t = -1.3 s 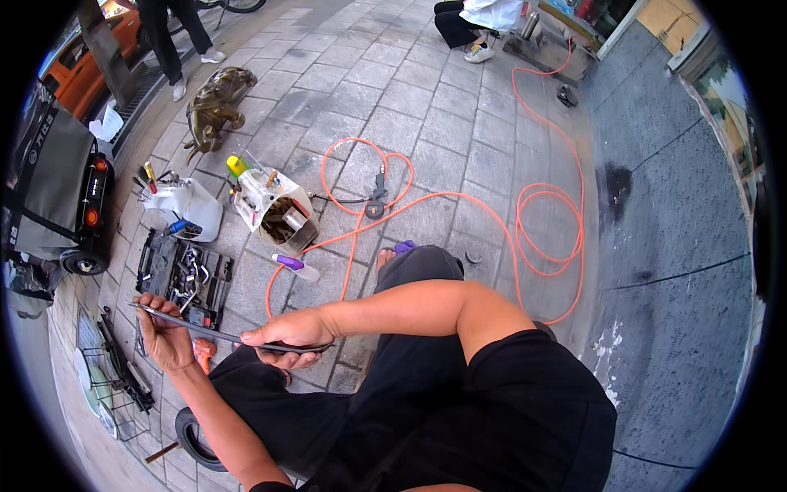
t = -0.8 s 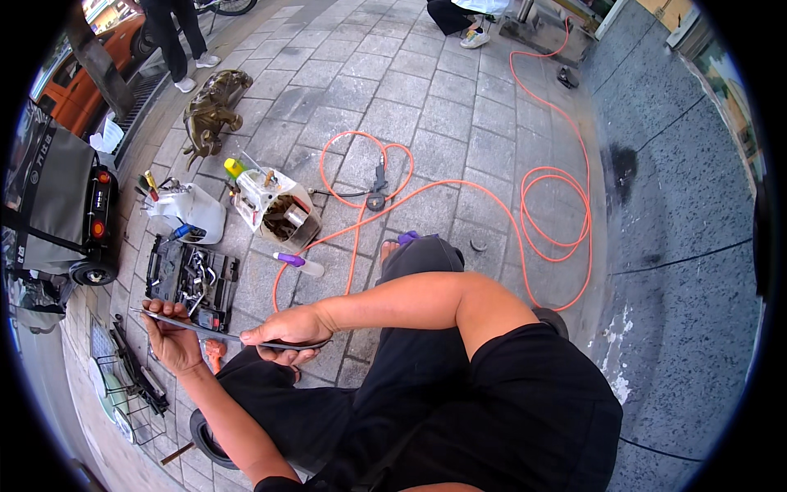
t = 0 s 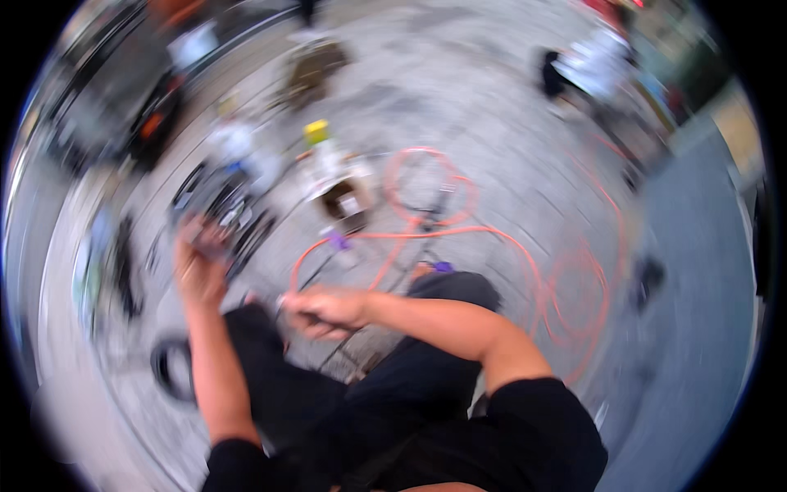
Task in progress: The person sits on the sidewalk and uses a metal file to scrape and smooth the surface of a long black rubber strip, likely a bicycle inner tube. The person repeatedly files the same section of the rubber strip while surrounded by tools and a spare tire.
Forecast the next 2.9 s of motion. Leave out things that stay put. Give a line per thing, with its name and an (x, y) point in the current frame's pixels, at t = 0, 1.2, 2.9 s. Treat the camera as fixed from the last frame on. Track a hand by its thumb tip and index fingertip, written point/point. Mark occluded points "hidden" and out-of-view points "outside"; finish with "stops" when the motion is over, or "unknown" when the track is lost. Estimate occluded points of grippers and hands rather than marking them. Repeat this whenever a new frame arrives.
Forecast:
long black strip: (256, 289) (274, 256) (270, 282)
left hand: (189, 223)/(198, 207) (207, 204)/(219, 194) (198, 218)/(205, 206)
right hand: (291, 292)/(316, 324) (323, 265)/(339, 301) (289, 307)/(305, 343)

